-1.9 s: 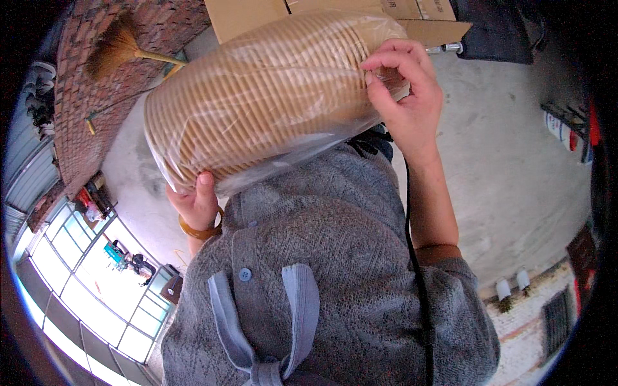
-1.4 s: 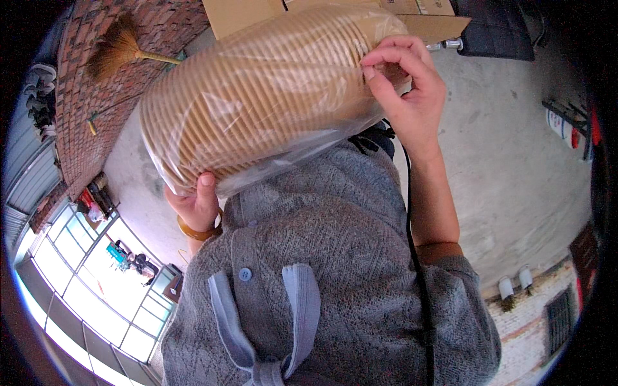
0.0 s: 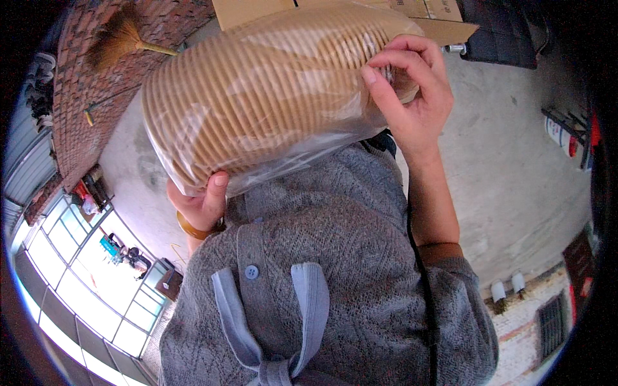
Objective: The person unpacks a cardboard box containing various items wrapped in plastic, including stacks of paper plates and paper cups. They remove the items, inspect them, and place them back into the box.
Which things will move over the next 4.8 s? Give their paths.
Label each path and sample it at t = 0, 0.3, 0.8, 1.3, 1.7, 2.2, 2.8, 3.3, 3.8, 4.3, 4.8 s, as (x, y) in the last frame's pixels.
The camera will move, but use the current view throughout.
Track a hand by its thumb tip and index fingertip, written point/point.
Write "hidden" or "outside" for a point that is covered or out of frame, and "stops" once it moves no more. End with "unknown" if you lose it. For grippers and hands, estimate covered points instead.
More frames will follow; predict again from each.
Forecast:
left hand: (218, 177)/(198, 148) (221, 180)/(199, 150) (228, 181)/(204, 150) (234, 185)/(212, 153) (238, 185)/(214, 152) (245, 183)/(230, 159) (254, 187)/(240, 164) (265, 187)/(250, 162) (275, 185)/(258, 164) (272, 185)/(255, 162) (270, 186)/(254, 161)
right hand: (368, 74)/(378, 64) (367, 75)/(379, 64) (371, 75)/(366, 61) (369, 80)/(368, 66) (353, 79)/(366, 67) (356, 82)/(344, 68) (337, 87)/(346, 71) (343, 89)/(330, 75) (345, 95)/(342, 77) (321, 94)/(323, 76) (319, 91)/(298, 81)

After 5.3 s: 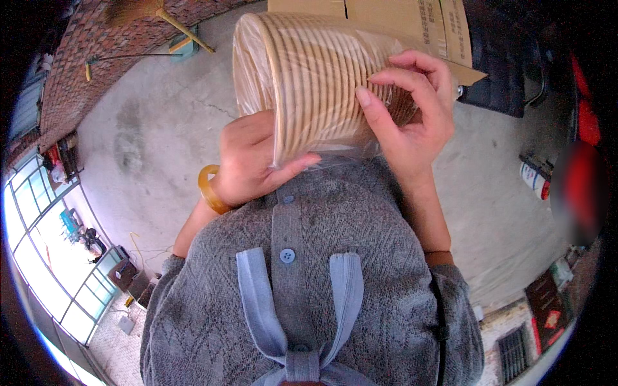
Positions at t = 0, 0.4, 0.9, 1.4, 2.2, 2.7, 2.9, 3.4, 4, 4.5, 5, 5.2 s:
tall plastic-wrapped stack of kraft paper bowls: (336, 85) (333, 86) (330, 87) (324, 85) (319, 77) (313, 77) (312, 78) (316, 69) (239, 47) (324, 38) (361, 30) (359, 27)
narrow cardboard box with printed flaps: (455, 41) (455, 41) (455, 41) (455, 41) (455, 41) (455, 41) (455, 41) (455, 41) (455, 41) (466, 20) (474, 26) (494, 25)
left hand: (312, 162)/(307, 136) (314, 164)/(308, 135) (314, 166)/(309, 138) (313, 163)/(309, 134) (314, 160)/(299, 134) (313, 162)/(294, 136) (311, 166)/(293, 138) (310, 160)/(299, 139) (178, 81)/(172, 94) (349, 127)/(330, 90) (339, 68)/(344, 19) (337, 68)/(344, 11)
right hand: (365, 93)/(380, 78) (362, 96)/(363, 78) (362, 100)/(359, 85) (341, 101)/(359, 82) (341, 96)/(329, 79) (310, 103)/(327, 82) (310, 105)/(321, 80) (309, 115)/(289, 86) (454, 45)/(455, 44) (421, 65)/(439, 68) (412, 62)/(436, 50) (425, 61)/(469, 49)

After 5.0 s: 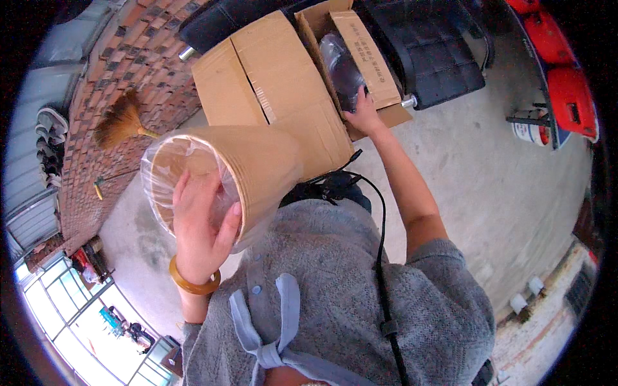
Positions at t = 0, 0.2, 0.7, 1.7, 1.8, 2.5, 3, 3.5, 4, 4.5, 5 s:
tall plastic-wrapped stack of kraft paper bowls: (237, 174) (234, 174) (237, 168) (232, 166) (231, 167) (233, 171) (234, 180) (237, 173) (243, 169) (242, 167) (221, 191)
bag of clear plastic lids: (340, 66) (340, 66) (345, 52) (363, 68) (363, 71) (394, 63) (411, 90) (270, 74) (272, 71) (272, 71) (254, 84)
narrow cardboard box with printed flaps: (352, 66) (351, 63) (344, 61) (340, 51) (340, 51) (340, 51) (340, 51) (340, 51) (349, 56) (348, 61) (348, 61)
left hand: (234, 205)/(224, 174) (233, 205)/(219, 174) (240, 207)/(229, 179) (245, 209)/(237, 189) (244, 209)/(237, 190) (241, 212)/(229, 191) (230, 230)/(218, 211) (225, 213)/(226, 201) (221, 210)/(227, 194) (208, 204)/(196, 166) (218, 226)/(210, 228)
right hand: (345, 111)/(362, 86) (353, 106)/(383, 72) (340, 54)/(358, 50) (365, 77)/(368, 67) (363, 77)/(365, 71) (467, 55)/(456, 47) (467, 68)/(458, 61) (234, 98)/(229, 76) (339, 84)/(353, 79) (360, 95)/(369, 75) (274, 89)/(278, 49)

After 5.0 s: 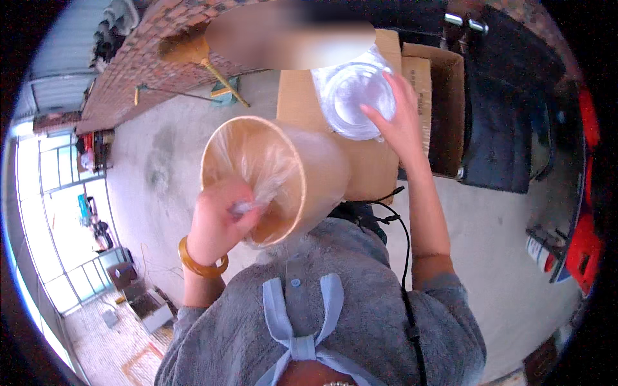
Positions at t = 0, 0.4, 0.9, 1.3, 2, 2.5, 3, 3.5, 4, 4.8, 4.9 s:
tall plastic-wrapped stack of kraft paper bowls: (275, 179) (226, 209) (142, 262) (134, 280) (139, 258) (150, 263) (132, 261) (138, 290) (106, 249) (80, 221) (78, 217)
bag of clear plastic lids: (355, 96) (346, 88) (249, 114) (175, 145) (119, 162) (114, 168) (117, 159) (102, 190) (93, 171) (71, 170) (70, 166)
left hand: (255, 208)/(247, 207) (180, 217)/(168, 225) (126, 275)/(126, 281) (125, 289)/(126, 295) (134, 276)/(134, 280) (143, 274)/(145, 277) (130, 275)/(131, 278) (134, 300)/(135, 303) (104, 257)/(105, 260) (79, 226)/(79, 227) (77, 221)/(77, 222)
right hand: (365, 108)/(389, 75) (341, 52)/(340, 53) (286, 57)/(269, 61) (168, 105)/(180, 101) (116, 122)/(117, 128) (109, 131)/(110, 137) (114, 124)/(116, 127) (94, 152)/(95, 156) (89, 143)/(91, 144) (69, 152)/(70, 154) (67, 149)/(68, 151)

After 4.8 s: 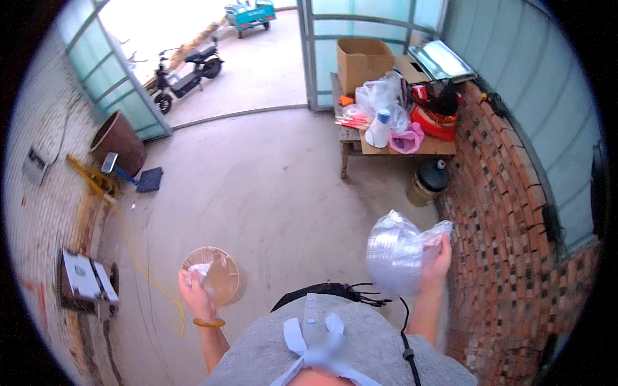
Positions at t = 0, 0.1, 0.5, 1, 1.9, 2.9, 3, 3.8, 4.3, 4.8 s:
tall plastic-wrapped stack of kraft paper bowls: (212, 276) (210, 241) (243, 143) (261, 76) (294, 49) (295, 46) (295, 47) (297, 44) (315, 20) (357, 34)
bag of clear plastic lids: (399, 254) (404, 234) (381, 131) (361, 75) (355, 62) (348, 70) (348, 79) (347, 87) (347, 57) (347, 57)
left hand: (194, 271)/(193, 278) (195, 231)/(192, 237) (209, 124)/(209, 127) (252, 65)/(250, 67) (286, 37)/(284, 38) (288, 36)/(287, 36) (288, 36)/(287, 37) (291, 33)/(289, 33) outside/(303, 0) (352, 11)/(354, 11)
right hand: (446, 234)/(438, 233) (452, 218)/(444, 217) (412, 120)/(408, 119) (390, 63)/(387, 64) (372, 56)/(369, 56) (347, 67)/(349, 69) (348, 76)/(349, 75) (351, 83)/(348, 93) (346, 49)/(343, 54) (360, 53)/(357, 56)

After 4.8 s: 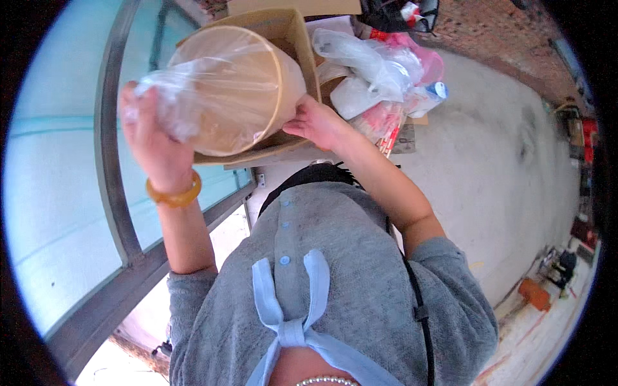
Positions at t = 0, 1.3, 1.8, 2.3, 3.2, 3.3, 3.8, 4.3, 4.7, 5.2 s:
tall plastic-wrapped stack of kraft paper bowls: (237, 92) (282, 96) stops
short stack of kraft paper bowls: (331, 87) (335, 56) (353, 37) (343, 54) (393, 143) (393, 150) (394, 153) (403, 133) (417, 108) (344, 80)
loose clear plastic bag: (333, 73) (345, 66) (370, 49) (363, 79) (368, 114) (371, 94) (338, 52) (349, 49) (346, 24) (346, 24)
left hand: (146, 95)/(140, 85) (297, 59)/(289, 42) (377, 84)/(379, 76) (302, 41)/(307, 45) (339, 57)/(350, 75) (331, 23)/(345, 39) outside (336, 4)/(320, 5) (403, 71)/(399, 49) (273, 60)/(308, 63)
right hand: (297, 96)/(284, 107) (350, 63)/(350, 61) (378, 73)/(372, 69) (397, 59)/(366, 55) (392, 107)/(386, 103) (388, 111)/(382, 107) (401, 145)/(395, 141) (407, 130)/(400, 127) (411, 114)/(403, 110) (398, 89)/(386, 83)

